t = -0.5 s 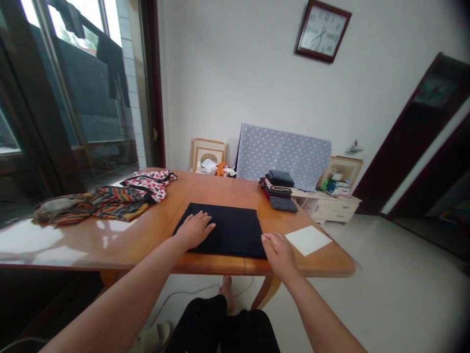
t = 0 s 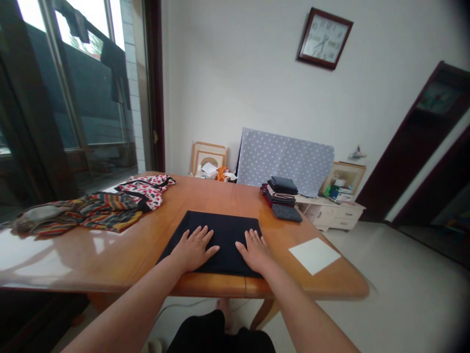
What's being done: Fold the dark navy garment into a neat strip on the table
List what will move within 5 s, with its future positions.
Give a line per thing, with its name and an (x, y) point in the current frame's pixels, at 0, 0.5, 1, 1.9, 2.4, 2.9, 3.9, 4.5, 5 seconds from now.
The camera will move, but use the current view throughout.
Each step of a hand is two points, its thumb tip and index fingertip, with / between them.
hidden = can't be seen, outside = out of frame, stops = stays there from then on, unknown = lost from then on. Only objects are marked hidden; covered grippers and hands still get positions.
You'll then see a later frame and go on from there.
left hand: (218, 249)/(215, 233) (219, 248)/(214, 232) (218, 249)/(214, 232) (219, 247)/(214, 232) (208, 242)/(199, 229) (203, 230)/(195, 221) (207, 221)/(199, 213) (229, 224)/(222, 217) (230, 225)/(222, 216)
right hand: (238, 241)/(246, 230) (243, 239)/(254, 230) (240, 228)/(251, 222) (233, 229)/(246, 223) unknown

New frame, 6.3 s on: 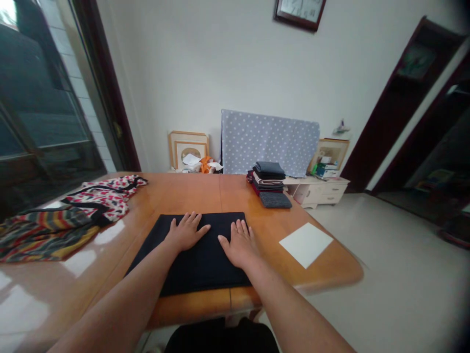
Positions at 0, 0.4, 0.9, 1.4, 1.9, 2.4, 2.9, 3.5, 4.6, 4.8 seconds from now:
dark navy garment: (198, 250) (201, 250) (193, 256) (198, 257) (195, 256) (198, 259) (197, 263) (190, 267) (189, 258) (189, 258)
right hand: (221, 236)/(234, 223) (221, 237)/(233, 224) (220, 240)/(233, 226) (252, 252)/(260, 235) (261, 257)/(262, 244) (269, 259)/(265, 251) (268, 262)/(266, 251) (249, 299)/(242, 285) (249, 285)/(248, 285) (249, 284)/(248, 286)

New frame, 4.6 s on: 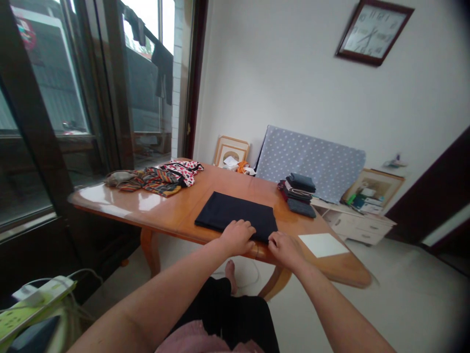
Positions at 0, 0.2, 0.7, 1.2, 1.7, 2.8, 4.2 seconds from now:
left hand: (253, 243)/(254, 235) (255, 240)/(254, 236) (254, 236)/(252, 236) (236, 229)/(239, 228) (200, 222)/(206, 218) (208, 206)/(214, 207) (221, 189)/(219, 190)
right hand: (273, 242)/(271, 244) (273, 242)/(271, 244) (261, 241)/(263, 231) (267, 241)/(264, 235) (268, 240)/(264, 235) (273, 221)/(272, 222) (268, 202)/(268, 204)

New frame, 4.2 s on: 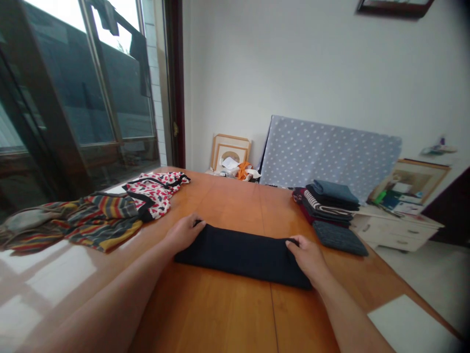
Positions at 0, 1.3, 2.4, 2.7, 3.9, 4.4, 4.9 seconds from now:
dark navy garment: (242, 254) (248, 254) (244, 250) (242, 250) (238, 253) (228, 251) (230, 251)
left hand: (206, 225)/(204, 225) (226, 247)/(230, 233) (229, 252)/(230, 235) (228, 252)/(227, 231) (224, 252)/(223, 231) (198, 224)/(200, 215) (182, 215)/(188, 220)
right hand: (289, 242)/(287, 242) (291, 240)/(290, 239) (263, 256)/(273, 238) unknown

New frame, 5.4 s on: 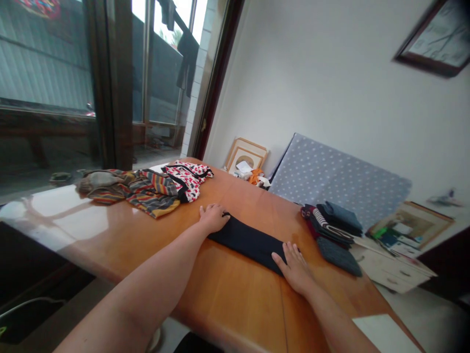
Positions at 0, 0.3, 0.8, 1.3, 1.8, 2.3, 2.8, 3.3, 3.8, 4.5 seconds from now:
dark navy garment: (250, 242) (251, 243) (250, 243) (255, 245) (256, 245) (258, 246) (257, 243) (253, 242) (254, 243) (259, 247)
left hand: (230, 217)/(227, 216) (230, 211)/(228, 216) (228, 216)/(229, 209) (244, 226)/(248, 224) (250, 241)/(246, 227) (250, 241)/(244, 224) (248, 239)/(243, 222) (233, 234)/(238, 228) (225, 213)/(219, 205) (256, 237)/(237, 219)

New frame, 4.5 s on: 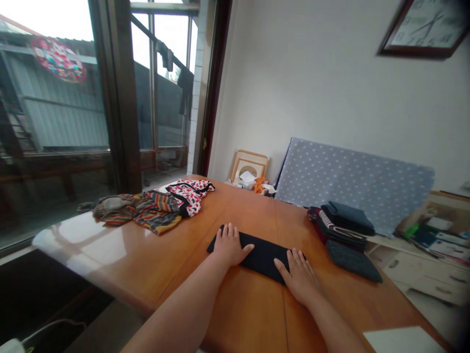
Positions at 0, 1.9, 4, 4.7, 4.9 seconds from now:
left hand: (253, 245)/(236, 229) (223, 221)/(221, 217) (244, 236)/(239, 228) (230, 239)/(233, 232) (230, 239)/(232, 232)

